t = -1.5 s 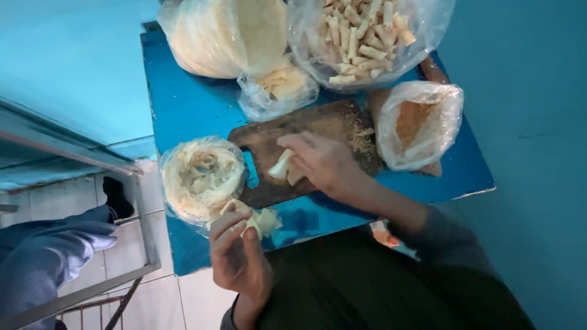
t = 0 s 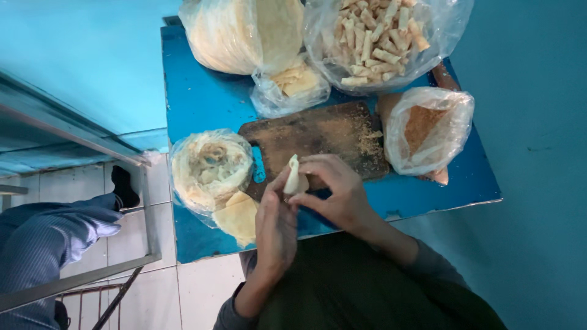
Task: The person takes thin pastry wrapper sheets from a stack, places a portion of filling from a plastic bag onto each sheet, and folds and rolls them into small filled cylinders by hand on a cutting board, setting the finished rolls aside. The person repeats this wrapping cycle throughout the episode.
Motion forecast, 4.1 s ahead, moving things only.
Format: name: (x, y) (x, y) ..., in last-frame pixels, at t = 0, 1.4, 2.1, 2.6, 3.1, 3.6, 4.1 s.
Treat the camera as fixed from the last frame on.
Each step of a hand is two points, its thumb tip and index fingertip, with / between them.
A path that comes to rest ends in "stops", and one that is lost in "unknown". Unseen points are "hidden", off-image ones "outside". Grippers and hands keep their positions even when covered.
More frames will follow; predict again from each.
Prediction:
thin pastry wrapper piece: (294, 177) (301, 147) (296, 165) (289, 174) (286, 162) (292, 163) (291, 167)
left hand: (272, 192)/(288, 171) (262, 209)/(255, 193) (287, 195)/(283, 175) (285, 201)/(279, 179) (288, 196)/(280, 171) (293, 183)/(283, 179) (288, 187)/(280, 180)
right hand: (297, 197)/(302, 170) (309, 160)/(306, 132) (314, 161)/(308, 144) (281, 166)/(274, 155) (297, 156)/(288, 139) (308, 155)/(297, 141) (293, 150)/(286, 134)

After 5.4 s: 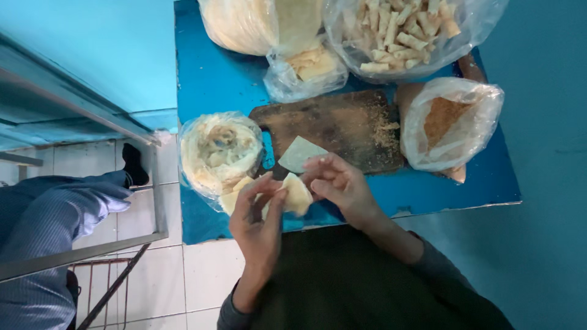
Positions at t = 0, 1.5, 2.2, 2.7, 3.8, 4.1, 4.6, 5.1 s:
thin pastry wrapper piece: (301, 153) (291, 151) (297, 134) stops
thin pastry wrapper piece: (295, 194) (269, 227) (267, 239) (283, 225) (313, 169) (315, 168) (315, 173) (335, 147)
left hand: (285, 193)/(272, 175) (266, 229)/(254, 203) (263, 239)/(254, 213) (278, 219)/(273, 193) (313, 189)/(312, 177) (319, 190)/(313, 181) (310, 193)/(311, 188) (242, 197)/(242, 186)
right hand: (312, 190)/(307, 167) (299, 158)/(295, 137) (294, 154)/(281, 139) (301, 170)/(290, 155) (324, 179)/(327, 158) (326, 179)/(326, 151) (329, 188)/(335, 165) (348, 145)/(347, 124)

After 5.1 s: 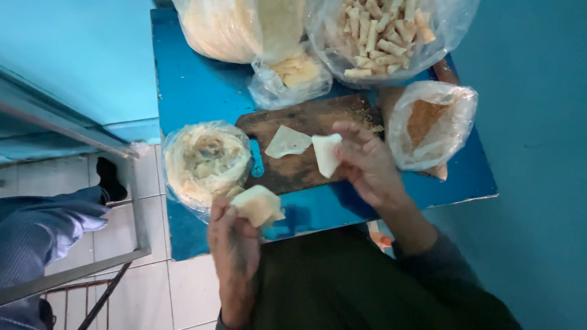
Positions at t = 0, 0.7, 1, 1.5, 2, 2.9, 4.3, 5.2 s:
thin pastry wrapper piece: (326, 152) (293, 149) (289, 151) (294, 148) stops
thin pastry wrapper piece: (258, 204) (257, 210) (264, 208) (293, 198) (291, 211) (309, 174) (304, 176) (302, 167)
left hand: (234, 207)/(234, 196) (235, 221)/(232, 214) (245, 220)/(243, 213) (283, 214)/(277, 214) (300, 206)/(298, 193) (296, 179)/(290, 156) (293, 189)/(283, 168) (291, 185)/(285, 163)
right hand: (338, 150)/(336, 129) (301, 179)/(285, 165) (309, 171)/(293, 168) (312, 202)/(307, 168) (318, 210)/(307, 176) (316, 172)/(312, 147) (217, 154)/(214, 150) (314, 155)/(286, 144)

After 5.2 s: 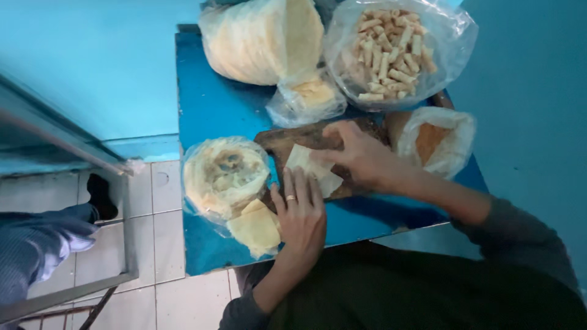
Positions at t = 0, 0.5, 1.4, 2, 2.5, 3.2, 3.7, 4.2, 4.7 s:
thin pastry wrapper piece: (324, 180) (327, 180) (345, 178) (346, 176) (342, 178) (342, 178) (338, 176) stops
left hand: (313, 198)/(308, 176) (314, 198)/(311, 174) (329, 192)/(332, 173) (327, 184)/(331, 172) (324, 185)/(324, 173) (322, 192)/(323, 177) (318, 192)/(318, 181) (316, 197)/(318, 182) (319, 192)/(318, 181)
right hand: (337, 169)/(312, 157) (328, 155)/(299, 143) (413, 176)/(399, 159) (489, 120)/(506, 110) (462, 126)/(485, 108) (461, 148)/(474, 130) (416, 146)/(408, 125) (397, 147)/(398, 131) (389, 136)/(374, 119)

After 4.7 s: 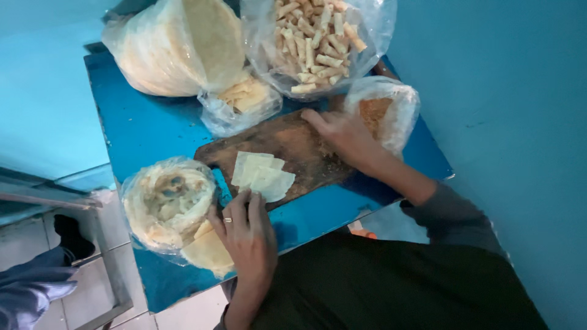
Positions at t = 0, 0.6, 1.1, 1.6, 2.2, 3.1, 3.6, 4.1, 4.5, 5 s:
left hand: (261, 205)/(256, 195) (254, 205)/(246, 190) (256, 203)/(247, 190) (258, 206)/(253, 188) (252, 205)/(246, 187) (254, 211)/(247, 191) (257, 208)/(248, 192) (265, 201)/(261, 185) (271, 196)/(264, 173) (258, 198)/(246, 177)
right hand: (326, 128)/(307, 114) (327, 156)/(317, 134) (304, 168)/(300, 148) (276, 201)/(261, 181) (337, 156)/(308, 130) (336, 154)/(322, 129) (332, 171)/(323, 152) (293, 189)/(282, 169) (394, 125)/(390, 92) (378, 118)/(400, 100)

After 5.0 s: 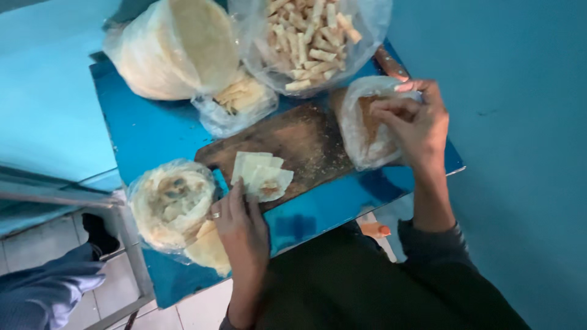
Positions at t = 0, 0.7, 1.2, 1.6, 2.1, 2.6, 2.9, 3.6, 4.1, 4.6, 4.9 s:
thin pastry wrapper piece: (271, 182) (253, 186) (264, 182) (263, 182) (260, 184) (264, 187) (263, 184) (260, 185) (258, 184) stops
left hand: (251, 200)/(238, 179) (245, 204)/(236, 187) (253, 201)/(243, 179) (254, 201)/(243, 170) (260, 195)/(251, 182) (258, 207)/(253, 189) (259, 204)/(255, 187) (254, 194)/(251, 191) (254, 199)/(254, 194) (250, 189)/(249, 183) (250, 189)/(251, 185)
right hand: (372, 114)/(393, 93) (262, 195)/(256, 183) (284, 179)/(277, 161) (282, 182)/(277, 156) (275, 188)/(272, 166) (280, 202)/(267, 184) (277, 201)/(266, 187) (269, 190)/(267, 177) (270, 188)/(268, 181) (269, 188)/(266, 179) (264, 181)/(264, 171)

